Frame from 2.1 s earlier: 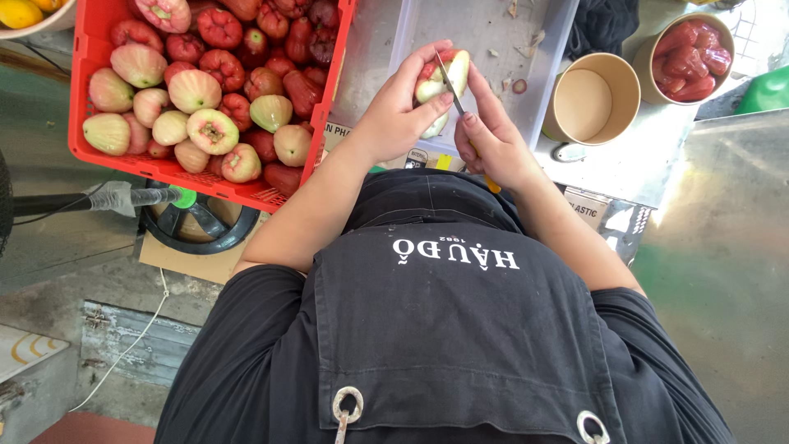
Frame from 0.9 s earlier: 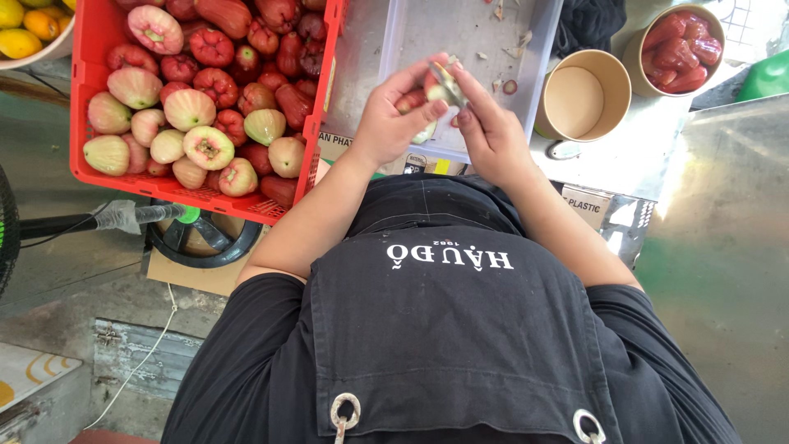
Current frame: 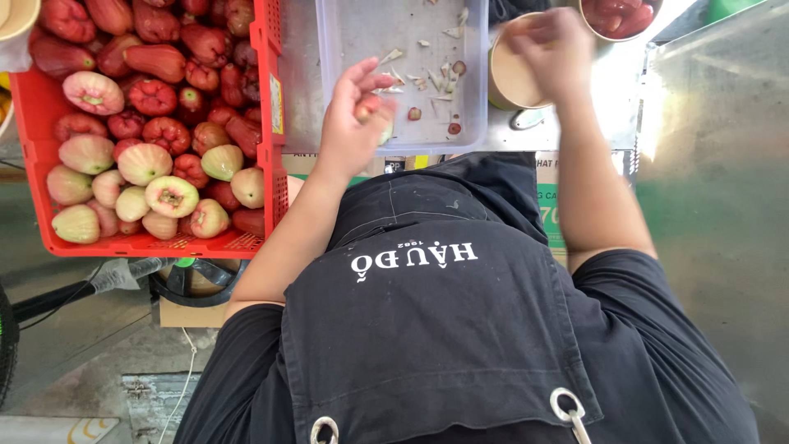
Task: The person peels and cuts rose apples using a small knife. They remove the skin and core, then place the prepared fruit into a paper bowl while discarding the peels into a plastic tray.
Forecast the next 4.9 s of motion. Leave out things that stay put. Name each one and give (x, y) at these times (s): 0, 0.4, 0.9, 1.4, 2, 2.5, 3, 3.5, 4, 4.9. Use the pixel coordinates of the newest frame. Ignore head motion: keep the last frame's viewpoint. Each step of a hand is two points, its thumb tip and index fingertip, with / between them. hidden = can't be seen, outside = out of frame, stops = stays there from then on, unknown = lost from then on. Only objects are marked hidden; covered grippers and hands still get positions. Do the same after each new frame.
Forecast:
yellow-handled knife: (497, 42) (537, 13) (390, 102) (438, 92) (487, 54) (525, 25) (522, 29) (521, 26) (426, 109) (439, 120)
pink rose apple piece: (374, 113) (380, 98) (369, 81) (377, 94) (498, 58) hidden hidden hidden (505, 50) (505, 50)
pink rose apple piece: (384, 129) (384, 129) (384, 129) (384, 129) (384, 129) (384, 129) (387, 125) (392, 102) (402, 81) (395, 94)
left hand: (392, 107)/(375, 57) (364, 92)/(383, 74) (356, 92)/(361, 50) (372, 87)/(375, 51) (428, 139)/(399, 49) (415, 124)/(398, 62) (382, 134)/(372, 108) (398, 114)/(389, 88) (398, 98)/(398, 51) (398, 100)/(399, 60)
right hand: (510, 36)/(533, 25) (528, 27)/(544, 17) (403, 119)/(390, 74) (442, 68)/(432, 56) (493, 63)/(514, 36) (515, 44)/(531, 36) (512, 47)/(530, 48) (511, 39)/(526, 25) (432, 119)/(422, 69) (442, 108)/(417, 110)

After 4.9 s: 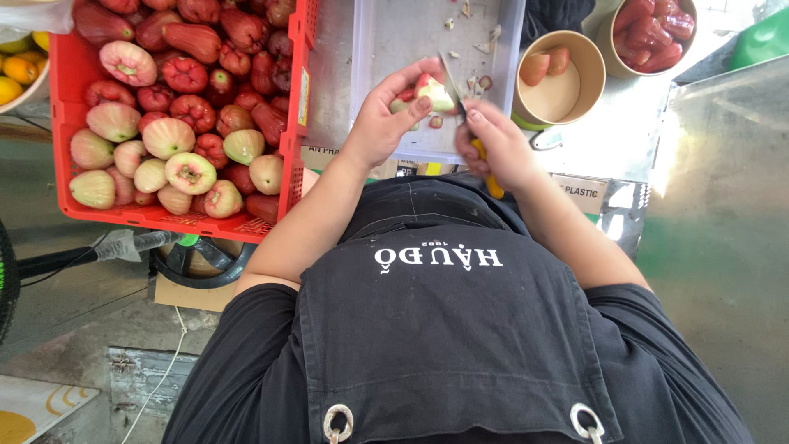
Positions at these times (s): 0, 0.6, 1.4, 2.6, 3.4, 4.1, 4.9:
yellow-handled knife: (467, 125) (463, 115) (586, 66) (464, 110) (582, 64) hidden hidden
pink rose apple piece: (428, 95) (433, 96) (426, 115) (439, 96) (536, 82) (540, 89) (545, 97)
pale pink rose apple: (168, 137) (168, 137) (168, 137) (168, 137) (168, 137) (168, 137) (150, 108)
left hand: (430, 101)/(434, 63) (427, 100)/(436, 64) (423, 109)/(432, 86) (438, 113)/(436, 62) (437, 103)/(446, 96) (310, 117)/(301, 89) (169, 112)/(124, 102)
right hand: (472, 113)/(447, 113) (470, 102)/(441, 85) (551, 69)/(563, 61) (469, 111)/(451, 84) (548, 84)/(553, 81) (584, 83)/(586, 74) (496, 121)/(489, 118)

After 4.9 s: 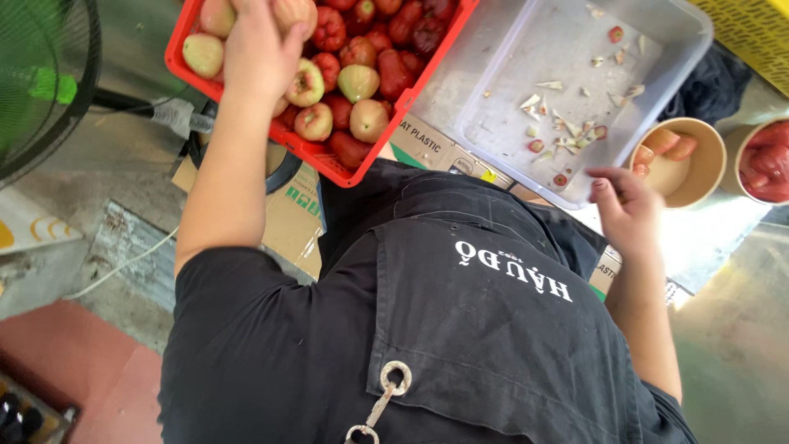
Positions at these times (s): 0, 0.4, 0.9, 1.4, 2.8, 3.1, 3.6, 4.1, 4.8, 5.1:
yellow-handled knife: hidden (573, 188) (562, 154) (540, 158) (545, 153) (545, 148) (547, 141) (566, 152) (579, 146) (625, 149)
pale pink rose apple: (293, 15) (478, 36) (564, 108) (546, 114) (539, 123) (539, 119) (541, 125) (535, 121) (551, 115) (551, 130)
left hand: (304, 26)/outside (408, 16)/(461, 11) (546, 132)/(574, 69) (554, 124)/(549, 86) (535, 156)/(554, 100) (535, 138)/(546, 102) (529, 133)/(546, 106) (531, 120)/(544, 85) (543, 127)/(561, 86) (547, 150)/(576, 104)
right hand: (600, 179)/(592, 172) (580, 175)/(550, 153) (574, 149)/(577, 100) (536, 142)/(554, 103) (546, 152)/(559, 107) (534, 144)/(556, 108) (556, 146)/(566, 104) (578, 132)/(559, 155) (597, 127)/(583, 99) (553, 138)/(570, 113)

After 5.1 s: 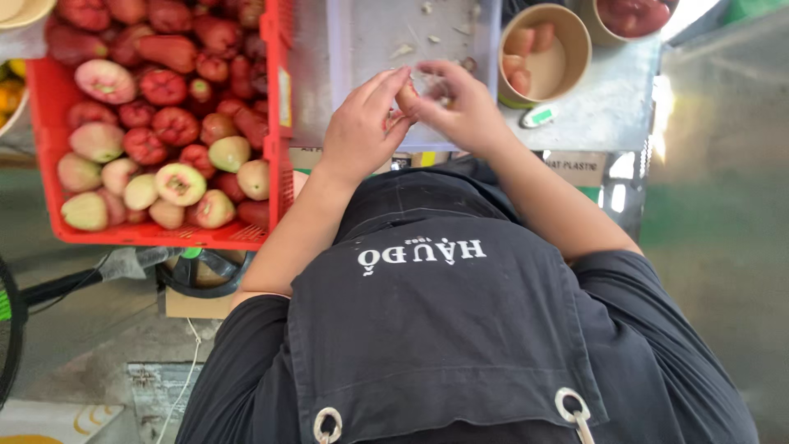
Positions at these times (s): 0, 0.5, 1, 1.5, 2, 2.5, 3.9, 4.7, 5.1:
yellow-handled knife: (496, 71) (567, 37) (561, 27) (403, 114) (462, 62) (567, 32) (562, 34) (436, 99) (456, 103)
pale pink rose apple: (406, 99) (395, 117) (394, 108) (379, 97) (390, 93) (409, 117) (411, 119) (428, 78) (392, 84)
left hand: (413, 118)/(404, 68) (415, 119)/(402, 69) (396, 124)/(401, 69) (393, 118)/(379, 50) (411, 117)/(378, 45) (428, 132)/(401, 48) (408, 124)/(402, 101) (423, 91)/(419, 47) (393, 90)/(408, 54)
right hand: (418, 102)/(423, 70) (546, 60)/(564, 54) (542, 43)/(561, 23) (414, 122)/(395, 83) (451, 71)/(470, 40) (557, 54)/(579, 46) (557, 52)/(562, 32) (441, 101)/(447, 43) (468, 83)/(435, 74)

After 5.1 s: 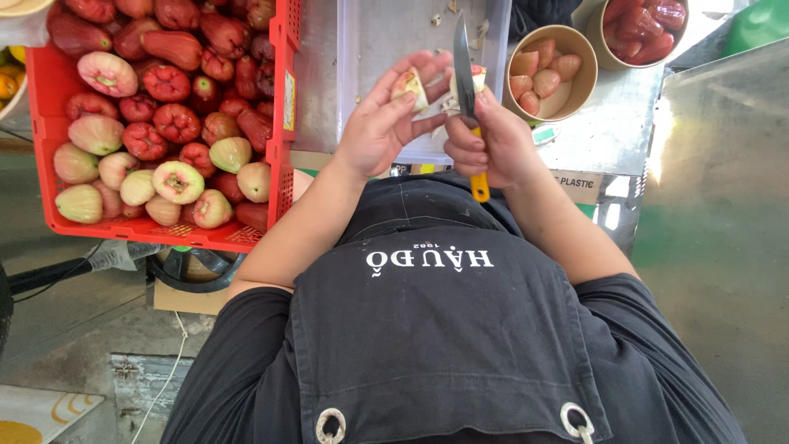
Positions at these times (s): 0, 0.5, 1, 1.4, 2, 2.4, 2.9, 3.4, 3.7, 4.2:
yellow-handled knife: (470, 111) (454, 105) (477, 83) (451, 100) (555, 54) (457, 104) (427, 94) (484, 64) (525, 62) (581, 60)
pale pink rose apple: (409, 89) (428, 89) (423, 88) (426, 106) (431, 110) (428, 78) (417, 76) (431, 78) (501, 80) (578, 66)
left hand: (410, 95)/(425, 60) (432, 110)/(431, 61) (420, 100)/(425, 59) (428, 85)/(438, 89) (425, 91)/(440, 90) (408, 74)/(429, 40) (402, 81)/(418, 41) (436, 92)/(423, 41) (456, 122)/(451, 51) (446, 124)/(450, 97)
right hand: (482, 92)/(451, 82) (468, 123)/(460, 81) (490, 74)/(466, 47) (438, 113)/(445, 84) (560, 83)/(563, 65) (469, 119)/(465, 70) (444, 111)/(433, 68) (477, 82)/(482, 55) (502, 85)/(524, 58) (584, 79)/(589, 73)

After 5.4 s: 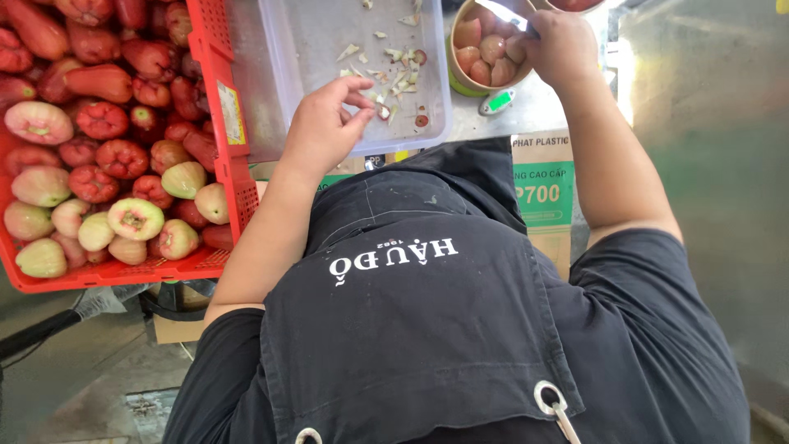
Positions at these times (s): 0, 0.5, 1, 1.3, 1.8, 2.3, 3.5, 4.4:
yellow-handled knife: (512, 17) (479, 63) (442, 114) (421, 143) (333, 135) (350, 120) (353, 137) (368, 120)
pale green rose apple: (136, 218) (136, 218) (136, 218) (144, 205) (258, 116) (298, 106) (317, 121) (312, 138)
left hand: (368, 113)/(371, 87) (329, 120)/(317, 68) (164, 191)/(129, 197) (173, 191)/(135, 187) (224, 114)/(267, 67) (328, 99)/(317, 68) (337, 141)/(320, 75) (321, 134)/(326, 82)
right hand: (532, 39)/(539, 37) (424, 103)/(419, 47) (427, 133)/(418, 96) (410, 129)/(388, 123) (335, 129)/(310, 80) (353, 120)/(346, 72) (362, 136)/(341, 85) (370, 109)/(345, 97)

